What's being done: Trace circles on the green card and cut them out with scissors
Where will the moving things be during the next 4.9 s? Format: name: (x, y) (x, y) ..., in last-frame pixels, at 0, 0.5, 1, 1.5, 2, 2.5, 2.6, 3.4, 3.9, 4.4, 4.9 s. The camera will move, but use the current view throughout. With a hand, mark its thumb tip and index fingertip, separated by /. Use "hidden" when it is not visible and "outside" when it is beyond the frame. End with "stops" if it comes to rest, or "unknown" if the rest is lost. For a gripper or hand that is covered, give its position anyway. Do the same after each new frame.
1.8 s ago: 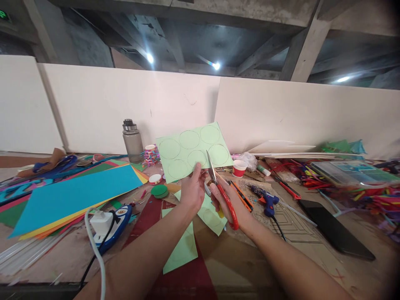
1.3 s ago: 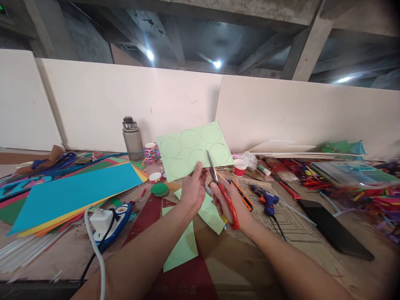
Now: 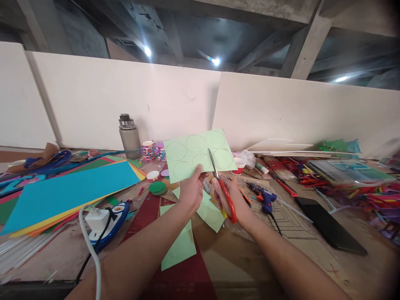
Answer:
red and yellow scissors: (221, 185) (228, 184) (226, 183) (225, 183) (225, 183) (224, 184) (225, 184) (231, 183) (231, 183) (233, 179) (231, 179)
green card with traced circles: (199, 155) (208, 150) (204, 152) (204, 153) (204, 154) (198, 154) (198, 154) (186, 149) (201, 157) (210, 162) (210, 162)
left hand: (202, 165)/(200, 166) (206, 160)/(207, 163) (193, 156)/(192, 154) (196, 161)/(196, 158) (198, 160)/(195, 155) (191, 158)/(187, 155) (191, 158)/(187, 155) (182, 153)/(178, 150) (194, 160)/(191, 156) (204, 166)/(203, 162) (205, 166)/(203, 162)
right hand: (210, 181)/(214, 192) (218, 175)/(221, 188) (217, 177)/(221, 188) (214, 179)/(220, 188) (218, 176)/(222, 191) (218, 178)/(221, 190) (219, 178)/(221, 191) (224, 178)/(228, 190) (223, 178)/(226, 191) (226, 173)/(227, 185) (224, 173)/(227, 187)

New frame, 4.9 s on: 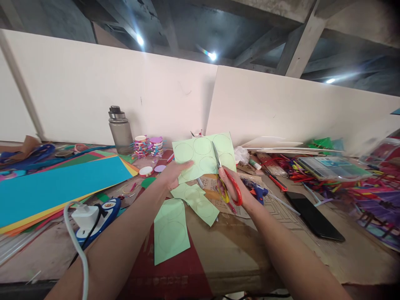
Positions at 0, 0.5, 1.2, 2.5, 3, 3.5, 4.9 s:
red and yellow scissors: (225, 174) (224, 175) (225, 175) (225, 177) (226, 181) (229, 177) (201, 203)
green card with traced circles: (204, 157) (205, 159) (206, 161) (206, 165) (196, 165) (185, 153) hidden
left hand: (199, 161)/(198, 158) (199, 163)/(198, 160) (201, 167)/(199, 163) (203, 171)/(202, 167) (197, 166)/(196, 164) (186, 155)/(184, 153) unknown
right hand: (218, 169)/(221, 182) (218, 169)/(220, 183) (219, 167)/(222, 181) (218, 166)/(222, 181) (218, 167)/(220, 181) (225, 178)/(228, 177) (205, 208)/(206, 199)

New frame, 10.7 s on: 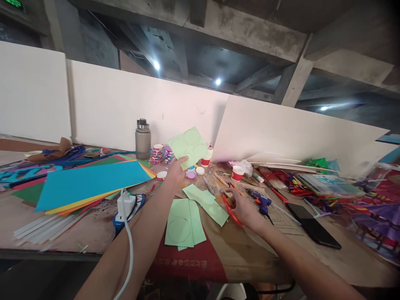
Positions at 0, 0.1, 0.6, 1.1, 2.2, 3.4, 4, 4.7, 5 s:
red and yellow scissors: (227, 204) (233, 191) (238, 169) hidden (224, 186) stops
green card with traced circles: (188, 148) (190, 148) (213, 168) (221, 164) (202, 155) (206, 159) (205, 160) (208, 162) (206, 164)
left hand: (190, 157)/(185, 149) (190, 157)/(186, 149) (207, 170)/(204, 162) (221, 170)/(217, 163) (201, 161)/(198, 152) (206, 165)/(203, 158) (201, 158)/(200, 157) (206, 162)/(203, 160) (202, 158)/(200, 157)
right hand: (224, 203)/(223, 193) (227, 197)/(227, 187) (226, 167)/(232, 167) unknown

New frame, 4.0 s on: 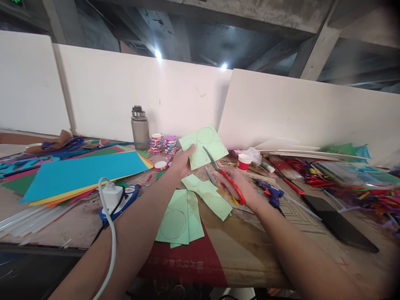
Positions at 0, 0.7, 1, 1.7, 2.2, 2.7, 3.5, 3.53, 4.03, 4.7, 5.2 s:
red and yellow scissors: (224, 176) (225, 177) (224, 177) (222, 178) (224, 178) (226, 180) (226, 179) (226, 179) (225, 179) (224, 179) (238, 171)
green card with traced circles: (203, 147) (207, 149) (205, 152) (206, 153) (207, 154) (204, 157) (210, 159) (210, 159) (210, 160) (209, 167) (199, 171)
left hand: (199, 144)/(199, 144) (204, 148)/(201, 147) (200, 144)/(198, 144) (203, 147)/(199, 147) (202, 149)/(202, 148) (201, 149)/(197, 148) (208, 152)/(205, 149) (208, 152)/(205, 149) (204, 148)/(202, 150) (209, 154)/(206, 155) (199, 154)/(197, 154)
right hand: (212, 174)/(223, 183) (213, 174)/(223, 183) (212, 175)/(222, 185) (211, 176)/(223, 186) (215, 176)/(225, 185) (216, 177)/(227, 186) (215, 171)/(222, 184) (215, 171)/(222, 184) (213, 173)/(222, 185) (212, 175)/(221, 186) (231, 157)/(232, 170)

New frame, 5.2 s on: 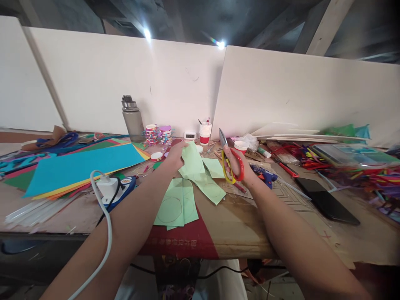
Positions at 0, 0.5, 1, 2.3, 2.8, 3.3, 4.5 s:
red and yellow scissors: (229, 158) (234, 162) (229, 162) (219, 154) (181, 138) hidden (181, 151)
green card with traced circles: (192, 160) (204, 181) stops
left hand: (193, 144)/(190, 144) (203, 158)/(197, 154) (198, 168)/(195, 167) (203, 143)/(209, 152) (181, 118)/(183, 132) unknown
right hand: (222, 145)/(225, 158) (223, 153)/(224, 159) (219, 154)/(221, 161) (209, 159)/(214, 149) (201, 174)/(201, 157) (141, 258)/(133, 234) (198, 158)/(194, 155)

